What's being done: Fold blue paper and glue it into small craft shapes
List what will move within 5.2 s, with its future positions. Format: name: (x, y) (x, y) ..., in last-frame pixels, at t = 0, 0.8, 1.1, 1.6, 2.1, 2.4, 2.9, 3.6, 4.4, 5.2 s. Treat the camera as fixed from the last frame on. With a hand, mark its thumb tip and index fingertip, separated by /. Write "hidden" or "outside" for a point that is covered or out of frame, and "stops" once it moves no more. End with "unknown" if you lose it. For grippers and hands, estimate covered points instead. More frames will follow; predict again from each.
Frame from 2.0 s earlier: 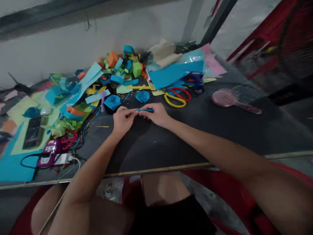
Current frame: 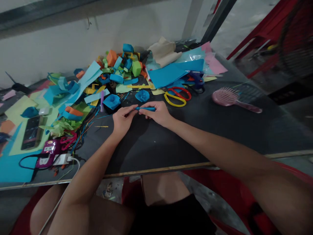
left hand: (136, 111)/(137, 106) (137, 114)/(139, 106) (137, 112)/(138, 108) (136, 112)/(138, 108) (136, 111)/(139, 109) (137, 112)/(139, 110) (136, 112)/(138, 111) (141, 112)/(140, 104) (139, 110)/(139, 107) (140, 113)/(142, 114)
right hand: (138, 111)/(138, 110) (139, 110)/(138, 111) (138, 111)/(137, 111) (139, 111)/(138, 111) (140, 110)/(139, 110) (140, 109)/(139, 110) (139, 111)/(139, 111) (139, 111)/(141, 112) (139, 119)/(137, 104) (141, 113)/(141, 113)

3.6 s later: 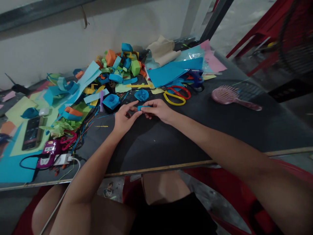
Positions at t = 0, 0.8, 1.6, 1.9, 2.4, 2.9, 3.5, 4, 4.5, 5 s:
left hand: (141, 111)/(139, 103) (138, 110)/(138, 106) (140, 112)/(141, 113) (139, 111)/(141, 112) (140, 110)/(139, 119) (140, 112)/(139, 120) (141, 112)/(143, 114) (142, 114)/(145, 113) (144, 116)/(145, 119) (144, 114)/(142, 120)
right hand: (139, 110)/(140, 112) (138, 119)/(136, 103) (140, 112)/(140, 112) (140, 112)/(140, 111) (139, 114)/(137, 108) (139, 112)/(136, 110) (139, 112)/(137, 108) (139, 114)/(140, 109) (139, 115)/(141, 111) (140, 115)/(140, 113)

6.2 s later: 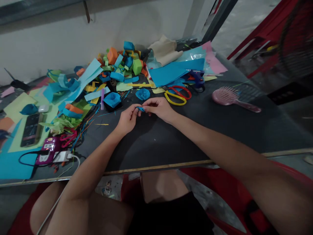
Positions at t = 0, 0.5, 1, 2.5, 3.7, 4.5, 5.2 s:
left hand: (138, 108)/(142, 109) (140, 109)/(144, 111) (138, 112)/(145, 107) (141, 113)/(140, 98) (141, 111)/(143, 102) (138, 108)/(137, 108) (138, 111)/(137, 111)
right hand: (141, 110)/(142, 108) (139, 110)/(141, 112) (139, 112)/(141, 111) (139, 110)/(140, 113) (140, 107)/(143, 111) (140, 109)/(140, 105) (140, 111)/(136, 104)

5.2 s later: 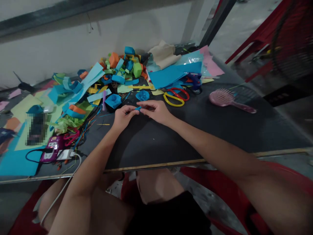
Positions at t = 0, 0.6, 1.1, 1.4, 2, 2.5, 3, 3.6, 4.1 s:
folded blue paper strip: (138, 108) (136, 108) (136, 108) (137, 111) (136, 107) (134, 109) (129, 108) (128, 104) (130, 103)
left hand: (138, 111)/(137, 112) (136, 110)/(137, 109) (136, 110)/(136, 108) (139, 111)/(136, 110) (135, 110)/(138, 105) (135, 111)/(137, 109) (130, 108)/(132, 110) (130, 103)/(133, 105) (131, 104)/(134, 103)
right hand: (140, 111)/(136, 105) (138, 109)/(138, 110) (139, 109)/(138, 110) (139, 111)/(139, 112) (136, 110)/(137, 107) (134, 112)/(138, 111) (132, 113)/(136, 113) (136, 113)/(138, 114) (137, 113)/(138, 115)

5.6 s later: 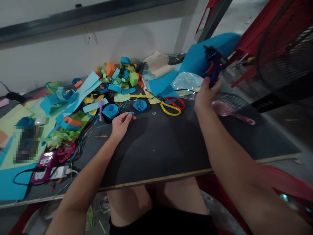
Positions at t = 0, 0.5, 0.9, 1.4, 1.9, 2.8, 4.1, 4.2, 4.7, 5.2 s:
folded blue paper strip: (131, 114) (132, 115) (136, 119) (145, 126) (145, 126) (145, 126) (146, 128) (144, 126) (143, 117) (143, 117)
dark blue glue gun: (215, 62) (186, 80) (183, 81) (175, 82) (178, 84) (219, 69) (169, 91) stops
large blue paper sheet: (208, 55) (176, 74) (172, 81) (159, 79) (158, 81) (162, 73) (151, 83) stops
left hand: (133, 114)/(134, 114) (133, 114)/(134, 115) (137, 119)/(138, 118) (133, 111)/(135, 106) (135, 82)/(147, 81) (136, 77)/(139, 77) (148, 132)/(149, 128) (147, 129)/(147, 126) (143, 120)/(142, 116) (143, 119)/(143, 117)
right hand: (207, 82)/(211, 78) (186, 93)/(189, 87) (182, 93)/(185, 92) (176, 93)/(176, 91) (171, 94)/(175, 92) (199, 80)/(199, 80) (165, 99)/(171, 98) stops

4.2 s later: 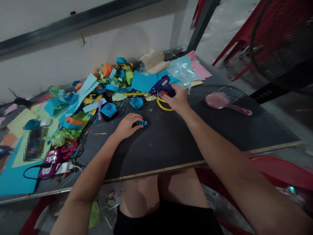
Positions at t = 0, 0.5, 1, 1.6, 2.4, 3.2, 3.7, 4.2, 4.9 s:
folded blue paper strip: (141, 123) (140, 114) (140, 114) (141, 114) (131, 109) (129, 107) (134, 115) (133, 112) (133, 112)
dark blue glue gun: (162, 86) (162, 86) (161, 87) (160, 88) (158, 89) (159, 92) (161, 88) (159, 89) (157, 92)
round blue paper flower: (136, 102) (135, 103) (139, 102) (138, 103) (137, 105) (146, 110) (144, 108) stops
left hand: (144, 125)/(144, 122) (140, 117)/(139, 114) (140, 116)/(140, 114) (140, 116)/(140, 112) (132, 111)/(134, 109) (130, 109)/(130, 106) (138, 115)/(138, 111) (136, 113)/(135, 109) (136, 113)/(135, 110)
right hand: (159, 94)/(164, 94) (158, 94)/(166, 95) (157, 95)/(164, 96) (156, 96)/(162, 95) (157, 97)/(162, 94) (159, 101)/(162, 93) (160, 96)/(164, 96) (158, 98)/(159, 91) (157, 100)/(158, 92)

